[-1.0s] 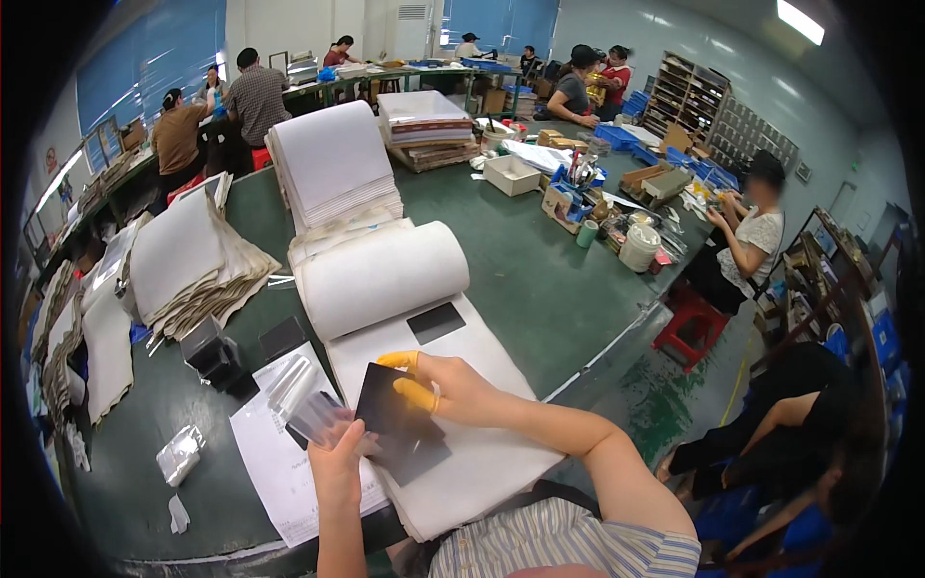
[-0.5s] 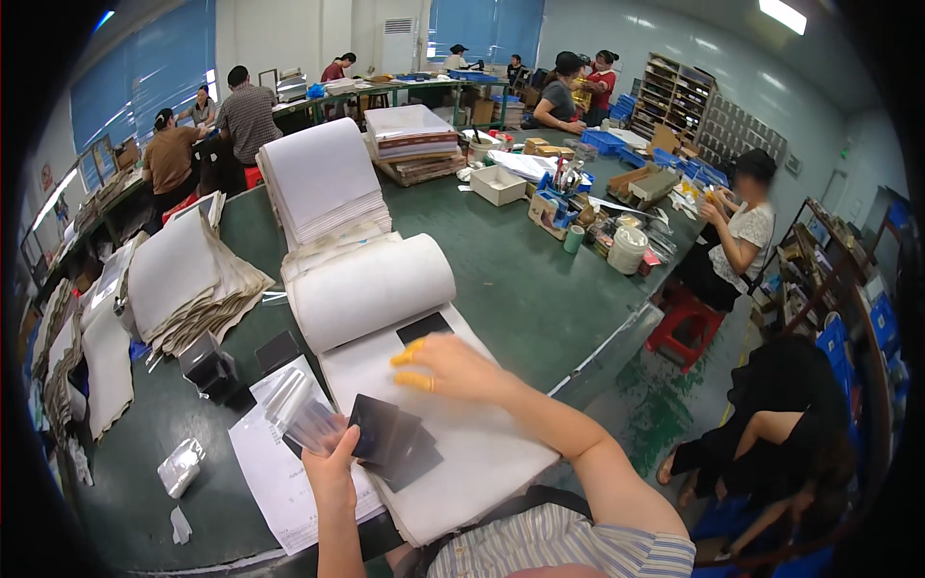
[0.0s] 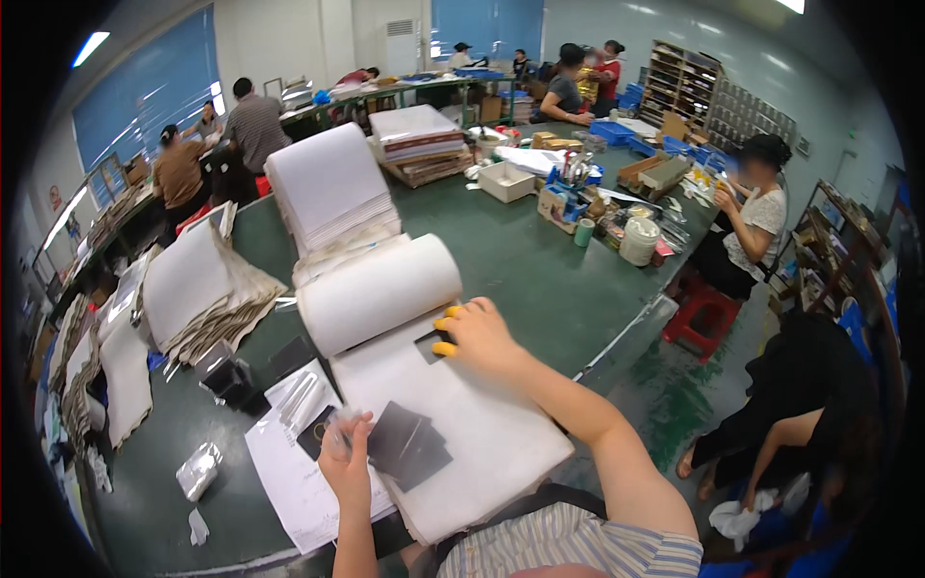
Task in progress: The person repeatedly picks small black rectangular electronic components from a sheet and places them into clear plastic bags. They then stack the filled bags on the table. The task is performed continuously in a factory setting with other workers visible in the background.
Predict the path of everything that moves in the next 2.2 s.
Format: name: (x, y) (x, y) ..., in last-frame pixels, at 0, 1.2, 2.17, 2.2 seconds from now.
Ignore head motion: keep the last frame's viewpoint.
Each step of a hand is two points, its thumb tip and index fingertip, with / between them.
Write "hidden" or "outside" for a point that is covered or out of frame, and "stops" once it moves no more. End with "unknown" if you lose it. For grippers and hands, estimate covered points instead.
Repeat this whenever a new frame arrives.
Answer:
black rectangular panel: (437, 344) (396, 399) (413, 386) (413, 388)
left hand: (364, 426)/(362, 424) (368, 434)/(365, 418) (397, 445)/(393, 437) (400, 450)/(393, 441)
right hand: (439, 350)/(445, 327) (432, 418)/(426, 334) (456, 378)/(453, 346) (457, 381)/(454, 348)

